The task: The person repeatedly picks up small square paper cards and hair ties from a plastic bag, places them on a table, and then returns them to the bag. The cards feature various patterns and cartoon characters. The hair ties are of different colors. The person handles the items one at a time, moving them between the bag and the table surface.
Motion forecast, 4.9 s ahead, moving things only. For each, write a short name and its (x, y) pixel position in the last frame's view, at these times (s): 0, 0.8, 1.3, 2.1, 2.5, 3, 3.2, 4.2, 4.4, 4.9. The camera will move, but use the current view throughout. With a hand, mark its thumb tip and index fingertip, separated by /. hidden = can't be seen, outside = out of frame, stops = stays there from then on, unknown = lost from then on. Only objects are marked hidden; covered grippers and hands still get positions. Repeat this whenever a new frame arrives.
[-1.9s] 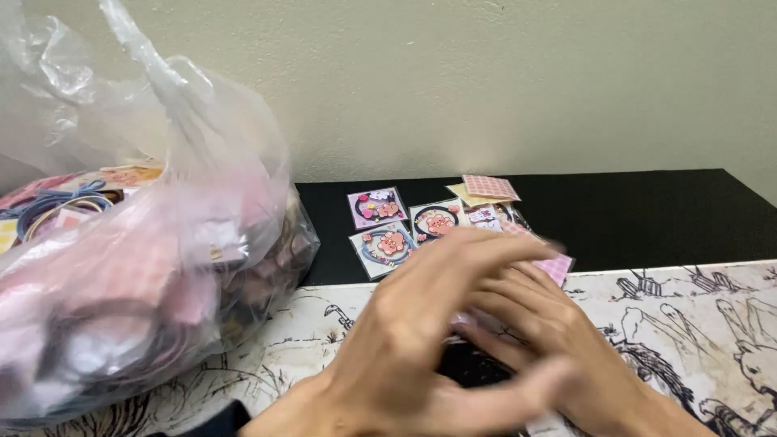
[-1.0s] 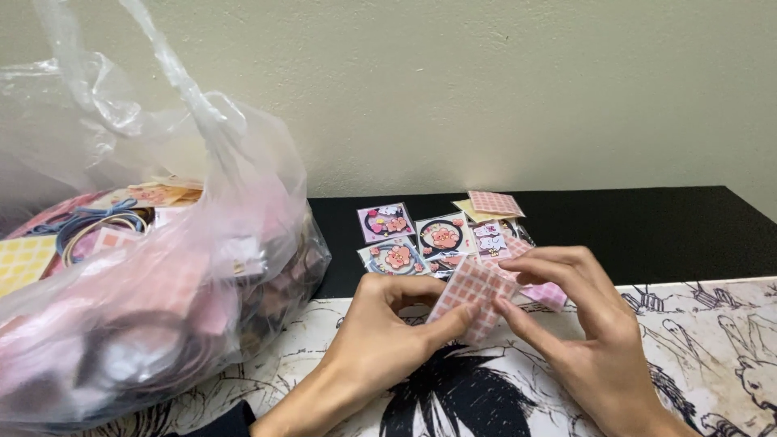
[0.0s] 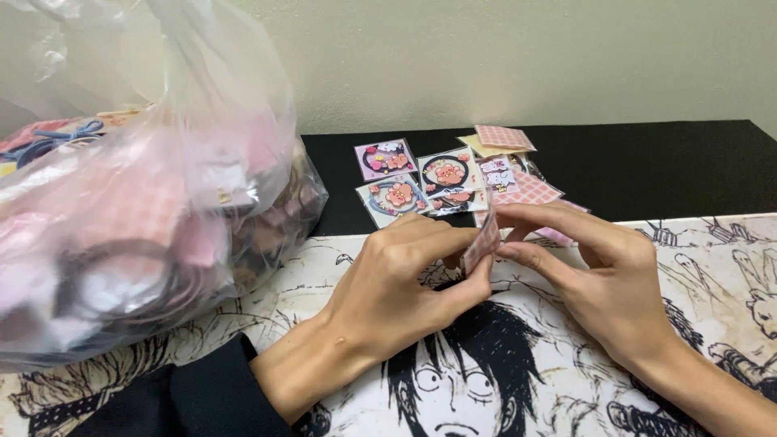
pink checkered card packet: (482, 240) (489, 235) (492, 229) (497, 218) (483, 206) (483, 205) (492, 221) (465, 228) (469, 228) (450, 257)
black hair tie: hidden hidden hidden hidden hidden hidden hidden (556, 251) (559, 250) (548, 267)
left hand: (491, 262)/(492, 249) (490, 259)/(490, 245) (487, 255)/(490, 231) (480, 236)/(488, 211) (465, 219)/(472, 199) (470, 218)/(478, 215) (473, 227)/(480, 226) (457, 217)/(448, 172) (467, 208)/(454, 167) (497, 244)/(492, 239)
right hand: (504, 257)/(501, 205) (510, 237)/(510, 209) (521, 226)/(519, 208) (553, 205)/(564, 169) (549, 218)/(524, 193) (526, 236)/(506, 202) (515, 252)/(498, 235) (510, 238)/(498, 241) (515, 238)/(507, 241) (497, 255)/(492, 266)

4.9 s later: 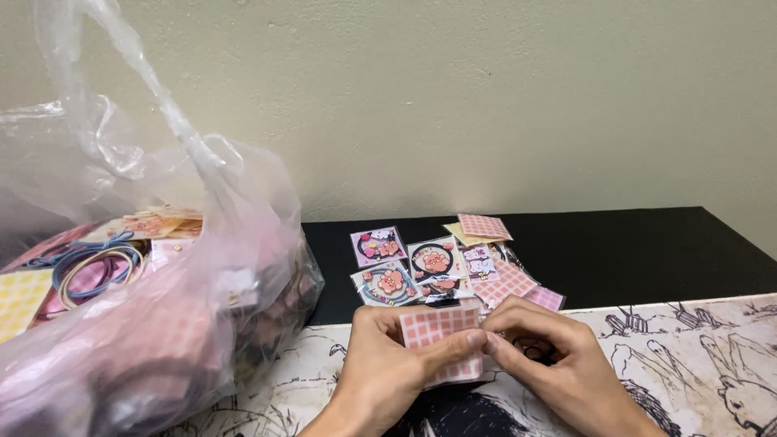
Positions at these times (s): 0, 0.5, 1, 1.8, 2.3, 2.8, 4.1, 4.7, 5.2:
pink checkered card packet: (442, 342) (450, 329) (460, 331) (48, 280) stops
pink checkered card packet: (504, 285) (504, 285) (504, 285) (504, 285) (498, 285) (499, 296) (477, 324) stops
black hair tie: (534, 350) (547, 327) (555, 332) (334, 269) (139, 213) stops
left hand: (483, 334)/(478, 326) (454, 309)/(458, 307) (430, 299)/(450, 296) unknown
right hand: (485, 340)/(481, 352) (504, 329)/(490, 323) (509, 318)/(501, 310) (80, 240)/(11, 172) (495, 309)/(492, 268) (484, 325)/(489, 277) unknown

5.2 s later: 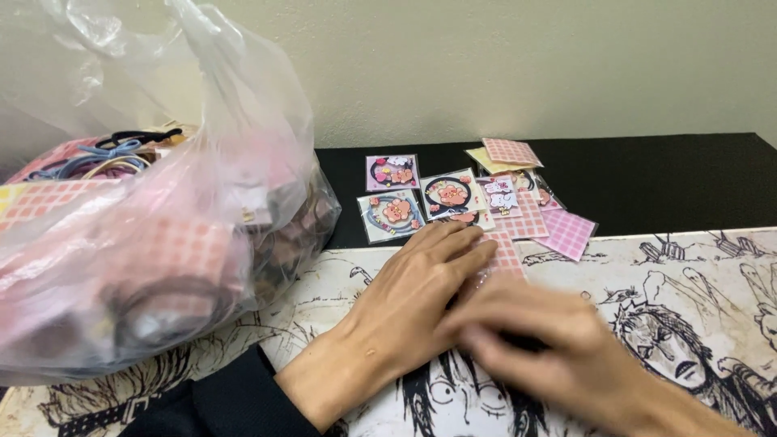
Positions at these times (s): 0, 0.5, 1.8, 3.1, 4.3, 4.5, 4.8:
pink checkered card packet: (498, 261) (499, 272) (498, 282) (489, 252) (486, 244) (492, 247) (504, 250)
left hand: (485, 303)/(493, 244) (480, 280)/(489, 235) (497, 268)/(485, 201) (486, 271)/(473, 206) (502, 270)/(495, 222) (508, 274)/(507, 231) (508, 275)/(512, 240)
right hand: (464, 339)/(444, 330) (496, 284)/(485, 251) (501, 283)/(494, 231) (525, 258)/(511, 225) (505, 268)/(506, 224) (508, 267)/(506, 224) (517, 264)/(514, 224)

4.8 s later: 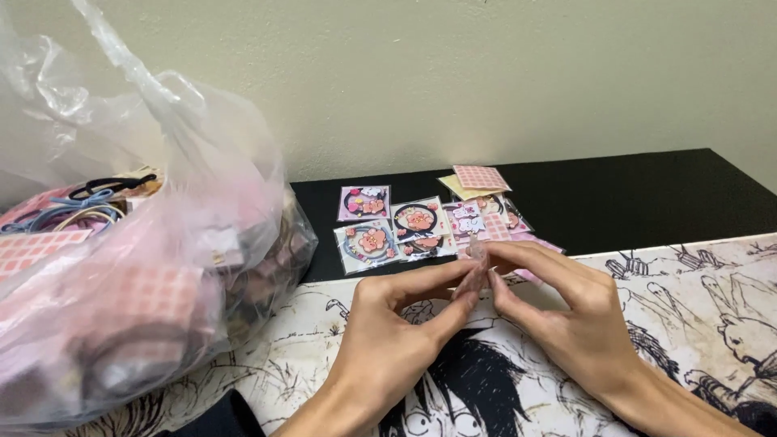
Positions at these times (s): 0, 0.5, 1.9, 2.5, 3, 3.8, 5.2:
pink checkered card packet: (472, 274) (472, 270) (476, 261) (473, 261) (463, 266) (466, 275) (454, 264)
left hand: (480, 297)/(482, 262) (462, 291)/(467, 254) (457, 278)/(454, 242) (458, 280)/(451, 241) (450, 277)/(445, 242) (451, 288)/(447, 225) (446, 273)/(416, 209)
right hand: (490, 285)/(483, 247) (515, 262)/(509, 225) (533, 249)/(518, 233) (512, 261)/(496, 221) (493, 281)/(479, 239) (489, 285)/(475, 264) (503, 259)/(489, 253)

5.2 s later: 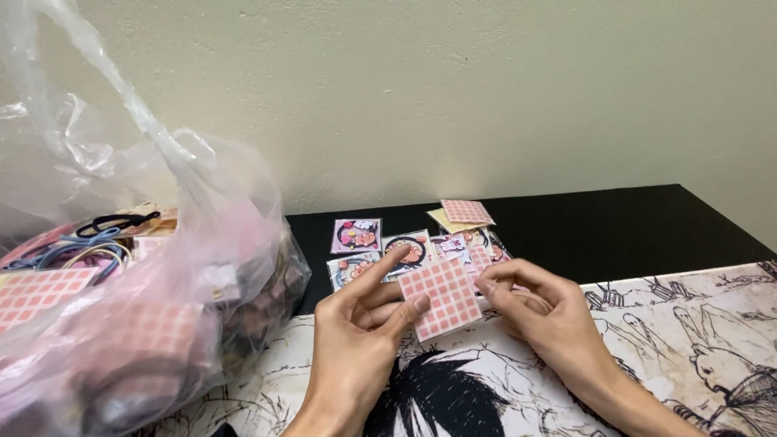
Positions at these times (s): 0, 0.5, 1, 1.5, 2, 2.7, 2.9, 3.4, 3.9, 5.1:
pink checkered card packet: (439, 297) (442, 298) (432, 320) (422, 319) (432, 321) (455, 338) (459, 342) (442, 291) (382, 224) (15, 291)
beige hair tie: hidden (529, 298) (523, 311) (520, 316) (530, 309) (489, 361) (487, 374) (463, 291) (468, 276) (50, 286)
left hand: (431, 306)/(404, 244) (433, 305)/(408, 244) (455, 313)/(459, 302) (443, 304)/(444, 300) (425, 298)/(431, 286) (453, 316)/(457, 306) (480, 355)/(481, 333) (439, 306)/(424, 240) (341, 262)/(362, 232) (419, 302)/(425, 261)
right hand: (486, 292)/(474, 285) (487, 296)/(475, 292) (476, 311)/(464, 304) (471, 324)/(458, 313) (477, 308)/(465, 302) (437, 385)/(445, 288) (445, 393)/(439, 290) (481, 302)/(470, 274) (454, 249)/(444, 231) (445, 307)/(428, 257)

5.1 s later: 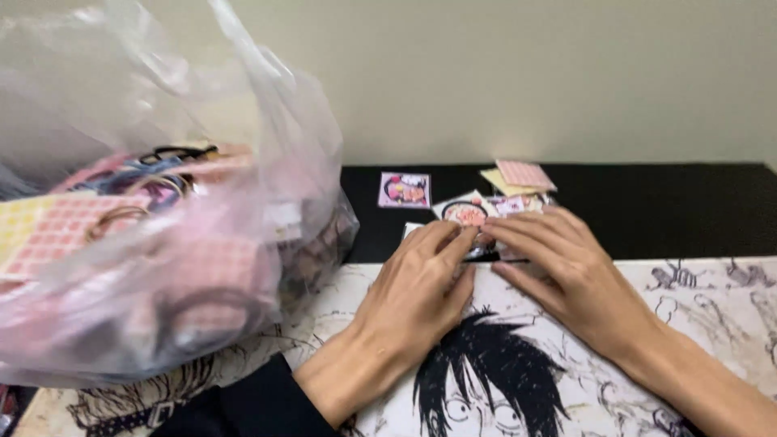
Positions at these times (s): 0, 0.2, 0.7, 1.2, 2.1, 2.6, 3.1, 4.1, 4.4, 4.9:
yellow checkered packet with blue hair tie: (419, 233) (440, 244) (500, 276) (488, 269) (509, 250) (523, 264) (521, 258) (521, 257) (524, 256) (529, 240)
left hand: (471, 270)/(481, 228) (490, 268)/(496, 219) (513, 281)/(498, 239) (499, 288)/(488, 218) (527, 284)/(519, 246) (532, 302)/(537, 259) (524, 295)/(531, 260) (520, 296)/(532, 265) (518, 293)/(530, 266) (509, 281)/(525, 254)
right hand: (496, 277)/(484, 225) (493, 294)/(487, 246) (524, 265)/(516, 226) (514, 268)/(515, 213) (516, 272)/(514, 235) (518, 276)/(518, 235) (528, 274)/(525, 219) (521, 272)/(524, 238) (519, 272)/(520, 244) (536, 251)/(536, 233)

